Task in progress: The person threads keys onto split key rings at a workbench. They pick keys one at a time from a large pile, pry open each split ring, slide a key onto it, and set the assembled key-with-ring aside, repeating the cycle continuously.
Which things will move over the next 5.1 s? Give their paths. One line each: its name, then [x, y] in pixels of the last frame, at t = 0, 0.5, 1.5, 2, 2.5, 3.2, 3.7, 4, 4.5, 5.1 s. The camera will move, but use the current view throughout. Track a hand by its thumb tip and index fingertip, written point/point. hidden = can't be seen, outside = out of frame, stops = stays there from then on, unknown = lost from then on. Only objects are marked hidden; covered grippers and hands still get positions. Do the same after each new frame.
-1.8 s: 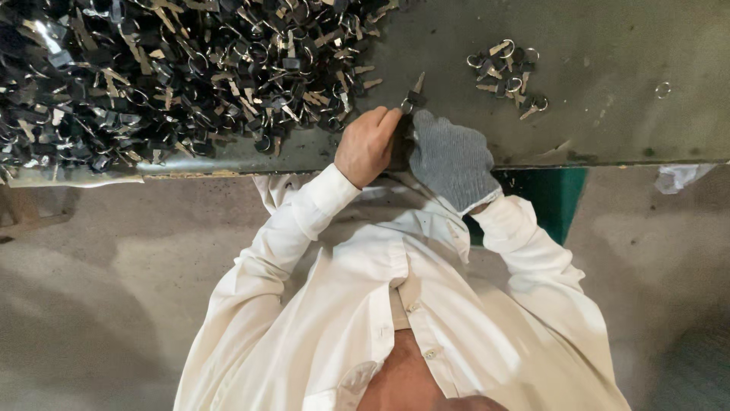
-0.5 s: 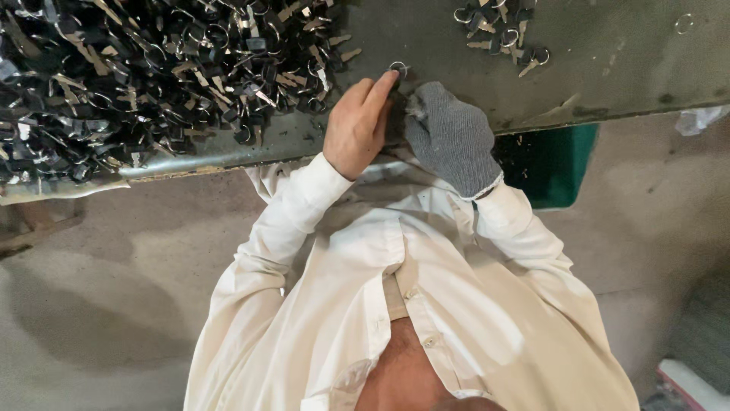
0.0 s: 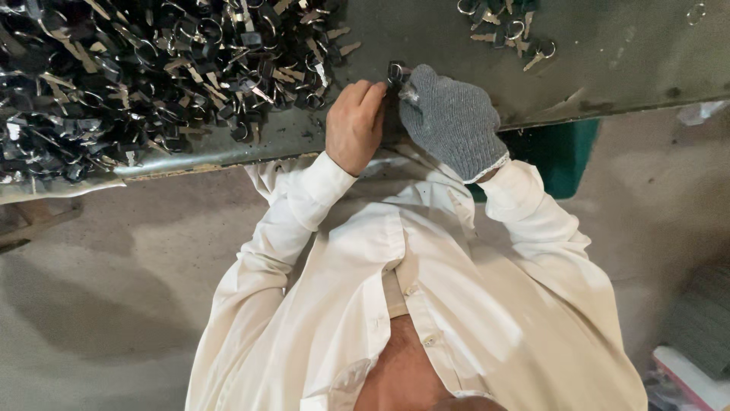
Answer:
small blade tool with wrapped handle: [409, 95] [452, 67] [399, 91] [398, 87] [394, 90] [413, 96] [447, 81] [418, 89] [414, 87] [409, 93]
black-headed keys on a ring: [395, 78] [414, 73] [388, 72] [385, 66] [387, 67] [390, 81] [403, 99] [396, 73] [397, 76] [388, 72]
left hand: [378, 106]/[383, 87] [376, 104]/[381, 76] [368, 98]/[371, 80] [370, 94]/[367, 72] [370, 94]/[369, 78] [396, 102]/[396, 62] [398, 105]/[397, 90] [386, 95]/[381, 78] [381, 96]/[382, 82] [375, 95]/[373, 77]
right hand: [402, 102]/[421, 89] [420, 90]/[448, 64] [394, 103]/[411, 85] [392, 98]/[405, 76] [389, 98]/[405, 76] [403, 108]/[419, 82] [424, 97]/[441, 68] [408, 99]/[427, 84] [410, 96]/[427, 84] [400, 100]/[420, 89]

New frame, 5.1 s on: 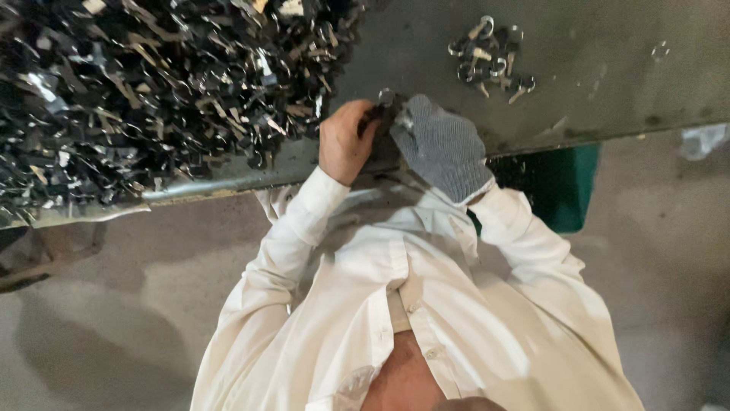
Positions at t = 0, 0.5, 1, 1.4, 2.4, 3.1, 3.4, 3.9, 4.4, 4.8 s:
small blade tool with wrapped handle: [404, 119] [385, 121] [388, 126] [383, 135] [396, 129] [379, 122] [389, 124] [445, 96] [431, 94] [424, 103]
black-headed keys on a ring: [386, 103] [386, 108] [387, 111] [382, 107] [382, 104] [374, 103] [375, 102] [418, 88] [436, 50] [436, 50]
black-headed keys on a ring: hidden hidden hidden hidden hidden hidden hidden hidden [342, 105] [359, 100]
left hand: [374, 123]/[372, 107] [370, 129]/[371, 118] [366, 138]/[367, 130] [363, 136]/[365, 118] [364, 127]/[362, 111] [358, 133]/[366, 102] [367, 121]/[368, 96] [393, 157]/[397, 134] [332, 130]/[343, 102] [364, 113]/[354, 88]
right hand: [396, 125]/[413, 115] [395, 134]/[399, 114] [391, 138]/[400, 114] [384, 146]/[390, 130] [386, 139]/[403, 121] [377, 132]/[385, 109] [386, 138]/[395, 115] [425, 108]/[442, 88] [424, 108]/[434, 77] [410, 118]/[427, 83]

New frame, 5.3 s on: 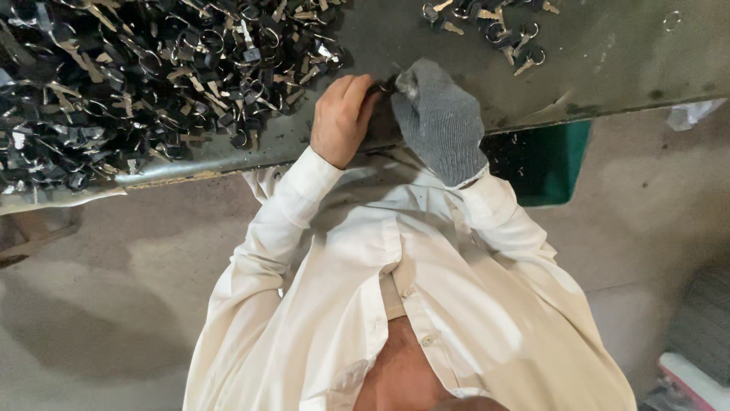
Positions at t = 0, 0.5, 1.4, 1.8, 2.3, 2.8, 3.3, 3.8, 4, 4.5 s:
small blade tool with wrapped handle: [406, 86] [389, 92] [398, 103] [396, 101] [411, 99] [434, 91] [396, 96] [394, 97] [388, 90] [384, 107]
black-headed keys on a ring: [386, 85] [378, 82] [376, 82] [378, 87] [386, 90] [400, 106] [378, 75] stops
left hand: [372, 97]/[369, 79] [363, 107]/[367, 91] [359, 113]/[365, 86] [373, 96]/[381, 75] [387, 106]/[391, 73] [389, 115]/[391, 100] [368, 108]/[372, 91] [363, 113]/[368, 92] [363, 110]/[369, 96] [363, 109]/[370, 80]
right hand: [398, 93]/[417, 72] [390, 99]/[403, 87] [390, 114]/[404, 90] [386, 117]/[399, 95] [397, 111]/[415, 88] [417, 113]/[428, 76] [395, 102]/[407, 91] [392, 103]/[407, 90] [392, 99]/[405, 87] [386, 119]/[399, 101]

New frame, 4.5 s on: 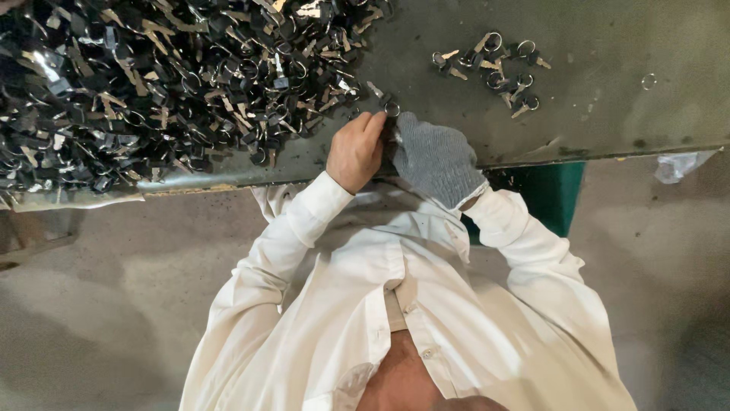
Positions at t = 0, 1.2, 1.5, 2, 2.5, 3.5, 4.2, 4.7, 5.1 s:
small blade tool with wrapped handle: [396, 136] [413, 130] [423, 117] [409, 120] [420, 113] [395, 132] [418, 122] [418, 117] [405, 121]
black-headed keys on a ring: [389, 108] [400, 116] [427, 86] [472, 68] stops
black-headed keys on a ring: hidden hidden [353, 88] [390, 111] [395, 110] [386, 104] [396, 127] [393, 122] [395, 104]
left hand: [376, 136]/[384, 111] [394, 133]/[397, 102] [353, 117]/[365, 88] [386, 124]/[381, 117] [381, 129]/[385, 113] [371, 130]/[374, 103] [379, 139]/[393, 111] [389, 133]/[389, 115] [377, 128]/[377, 114]
right hand: [396, 146]/[409, 131] [403, 135]/[416, 121] [412, 125]/[429, 101] [397, 137]/[412, 99] [413, 116]/[426, 103] [387, 139]/[400, 123] [401, 140]/[417, 106] [398, 136]/[418, 106] [398, 130]/[413, 115]

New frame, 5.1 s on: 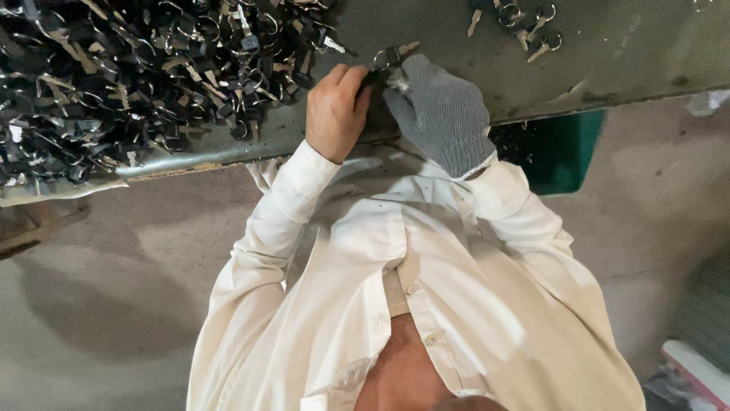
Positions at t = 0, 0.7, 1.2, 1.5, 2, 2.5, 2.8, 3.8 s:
small blade tool with wrapped handle: [398, 80] [389, 85] [384, 96] [385, 94] [428, 49] [408, 62] [381, 78] [394, 83]
black-headed keys on a ring: [384, 60] [380, 61] [372, 67] [369, 71] [406, 50] [455, 23] stops
black-headed keys on a ring: hidden hidden hidden hidden [338, 58] [373, 62] [370, 58] [373, 66]
left hand: [367, 90]/[366, 73] [363, 86]/[364, 71] [356, 97]/[362, 72] [358, 96]/[367, 71] [328, 71]/[330, 36] [359, 85]/[359, 58] [351, 90]/[353, 72] [348, 93]/[360, 54]
right hand: [390, 91]/[407, 73] [389, 99]/[403, 81] [386, 105]/[400, 86] [392, 107]/[408, 88] [404, 68]/[420, 38] [394, 75]/[408, 48] [376, 85]/[394, 71] [388, 99]/[404, 81]

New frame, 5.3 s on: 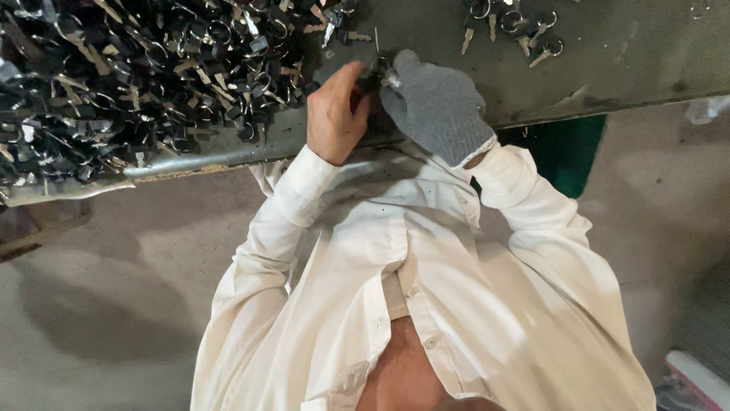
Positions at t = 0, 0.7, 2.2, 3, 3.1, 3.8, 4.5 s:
small blade tool with wrapped handle: [390, 79] [402, 92] [384, 83] [379, 78] [389, 79] [373, 79] [383, 91]
black-headed keys on a ring: [378, 69] [384, 79] [363, 56] [367, 58] [372, 65] [363, 69] [370, 73]
left hand: [366, 97]/[365, 72] [379, 91]/[384, 55] [352, 89]/[351, 65] [352, 89]/[356, 71] [355, 89]/[353, 75] [349, 95]/[350, 84] [361, 88]/[369, 59]
right hand: [385, 92]/[403, 73] [389, 106]/[404, 81] [376, 90]/[394, 75] [380, 90]/[395, 74] [383, 88]/[399, 72] [370, 89]/[390, 72] [373, 102]/[384, 76]

